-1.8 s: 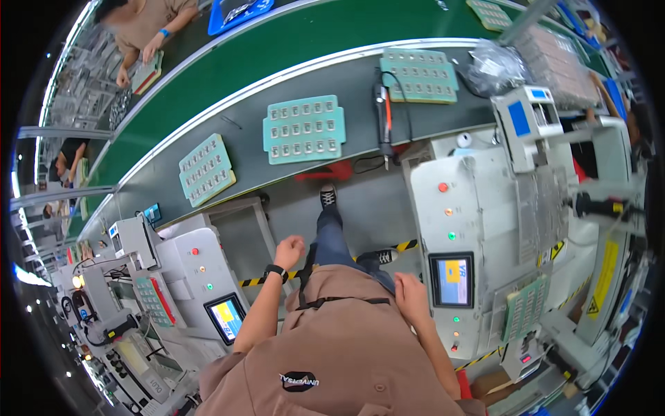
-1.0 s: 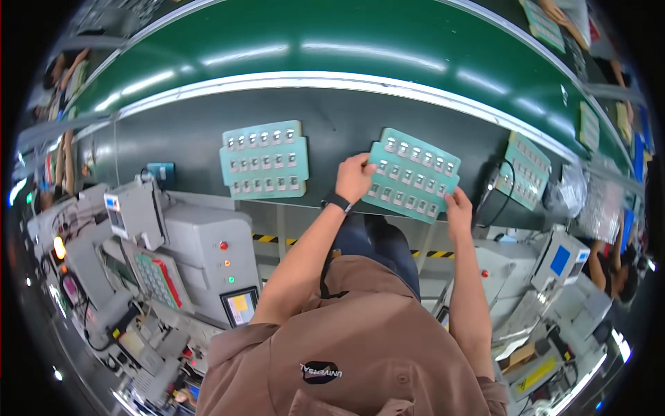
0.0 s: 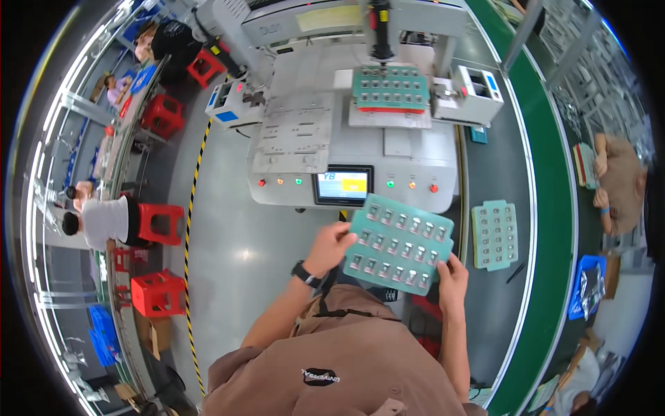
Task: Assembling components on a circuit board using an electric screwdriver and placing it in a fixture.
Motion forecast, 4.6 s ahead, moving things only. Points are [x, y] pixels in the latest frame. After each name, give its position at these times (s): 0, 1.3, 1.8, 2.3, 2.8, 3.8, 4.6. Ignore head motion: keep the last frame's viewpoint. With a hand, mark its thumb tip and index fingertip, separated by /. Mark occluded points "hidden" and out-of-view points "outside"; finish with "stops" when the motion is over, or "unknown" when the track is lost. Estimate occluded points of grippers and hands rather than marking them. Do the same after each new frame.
green circuit board fixture tray: [399, 244] [293, 133] [296, 99] stops
left hand: [354, 236]/[357, 228] [267, 141]/[271, 142] [252, 146]/[253, 143] [230, 164]/[236, 161] [164, 147]/[170, 144] [201, 143]/[218, 141] [307, 261]/[320, 255]
right hand: [440, 262]/[439, 251] [333, 137]/[333, 137] [321, 159]/[323, 150] [306, 215]/[312, 200] [319, 203]/[323, 197] [385, 212]/[397, 195] [355, 310]/[362, 309]

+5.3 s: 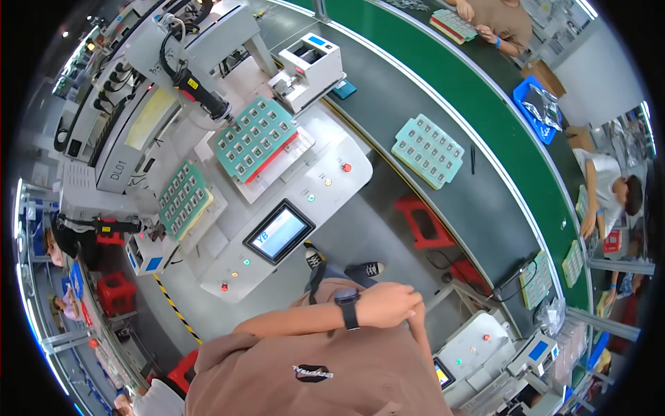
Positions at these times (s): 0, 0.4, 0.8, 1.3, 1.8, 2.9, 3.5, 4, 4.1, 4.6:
left hand: [410, 313]/[414, 301] [438, 314]/[437, 305] [410, 274]/[410, 263] [367, 240]/[364, 230] [338, 230]/[330, 211] [350, 233]/[347, 222] [354, 240]/[350, 235] [352, 241]/[349, 235] [352, 240]/[349, 234] [366, 239]/[365, 230]
right hand: [404, 299]/[406, 294] [413, 294]/[414, 290] [415, 284]/[415, 281] [422, 273]/[422, 270] [426, 273]/[426, 271] [427, 274]/[426, 272] [426, 274]/[426, 270] [426, 274]/[425, 271] [425, 274]/[425, 271] [420, 283]/[420, 281]

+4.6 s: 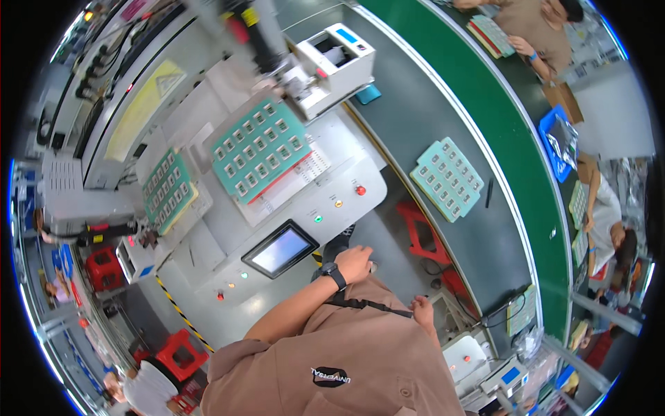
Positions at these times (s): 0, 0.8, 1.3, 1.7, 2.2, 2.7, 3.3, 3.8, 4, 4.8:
black and orange electric screwdriver: [501, 307] [501, 307] [501, 307] [503, 305] [501, 304] [504, 286] stops
left hand: [370, 263]/[369, 252] [413, 292]/[418, 286] [446, 309]/[448, 304] [489, 303]/[493, 291] [485, 300]/[497, 293] [494, 289]/[500, 283] [502, 294]/[511, 286] [509, 289]/[516, 291] [506, 287]/[511, 293] [500, 286]/[508, 280]
right hand: [414, 302]/[414, 299] [393, 335]/[396, 332] [424, 343]/[427, 341] [423, 346]/[425, 343] [433, 344]/[433, 341] [469, 333]/[474, 330] [497, 307]/[501, 301] [494, 318]/[500, 313] [493, 322]/[499, 316] [501, 290]/[508, 291]

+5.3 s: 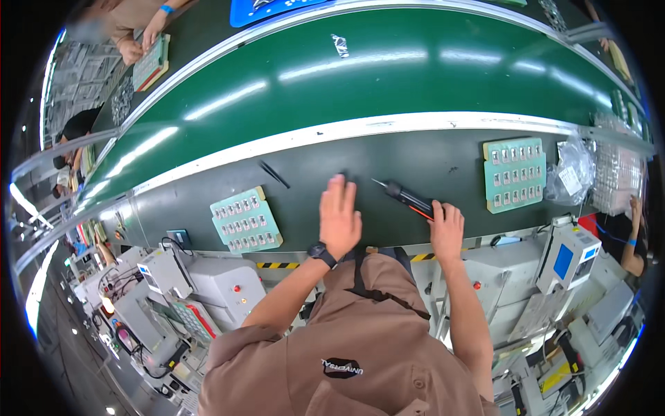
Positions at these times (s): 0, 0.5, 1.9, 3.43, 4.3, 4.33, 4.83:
green circuit board fixture tray: [246, 220] [246, 220] [260, 213] [228, 318] [290, 315] stops
black and orange electric screwdriver: [410, 202] [455, 194] [376, 239] hidden hidden hidden hidden
black tweezers: [274, 174] [283, 171] [199, 228] stops
left hand: [354, 213]/[348, 184] [303, 193]/[288, 181] [231, 224]/[230, 218] [187, 320]/[189, 293] [198, 318]/[204, 281] stops
right hand: [434, 221]/[438, 202] [470, 219]/[480, 197] [287, 200]/[284, 180] [368, 346]/[382, 298] [381, 379]/[401, 352] [382, 380]/[401, 352] [378, 377]/[391, 352]

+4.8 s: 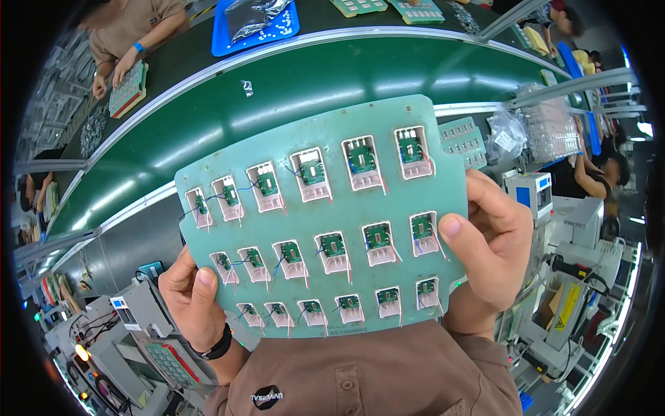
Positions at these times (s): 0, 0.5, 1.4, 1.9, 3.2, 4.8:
green circuit board fixture tray: [324, 224] [265, 250] [260, 256] [270, 254] [296, 236] [227, 237]
left hand: [205, 274]/[209, 239] [185, 289]/[188, 257] [188, 283]/[192, 259] [190, 275]/[199, 251] [188, 270]/[192, 235] [170, 278]/[169, 254]
right hand: [440, 221]/[438, 182] [416, 220]/[408, 181] [421, 201]/[409, 173] [422, 204]/[409, 171] [422, 212]/[410, 178] [389, 187]/[376, 148]

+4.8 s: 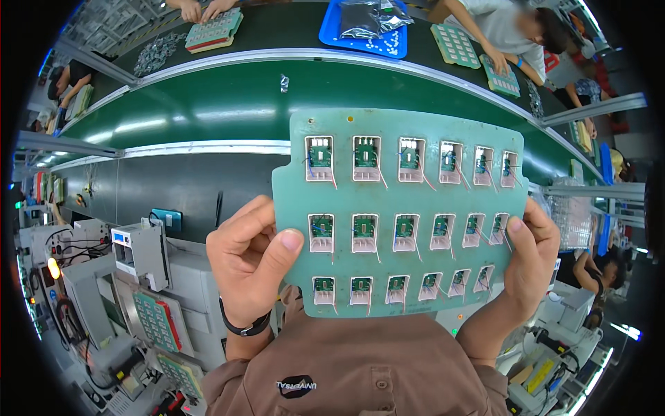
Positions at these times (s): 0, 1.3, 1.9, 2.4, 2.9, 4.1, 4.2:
green circuit board fixture tray: [400, 214] [413, 218] [411, 209] [388, 229] stops
left hand: [298, 233]/[301, 207] [317, 225]/[322, 203] [321, 217]/[325, 196] [367, 357]/[370, 345] [402, 373]/[430, 357] outside outside
right hand: [512, 221]/[506, 193] [495, 228]/[492, 209] [491, 219]/[482, 210] [444, 342]/[447, 331] [415, 408]/[416, 401] [421, 411]/[420, 405] [414, 414]/[413, 408]

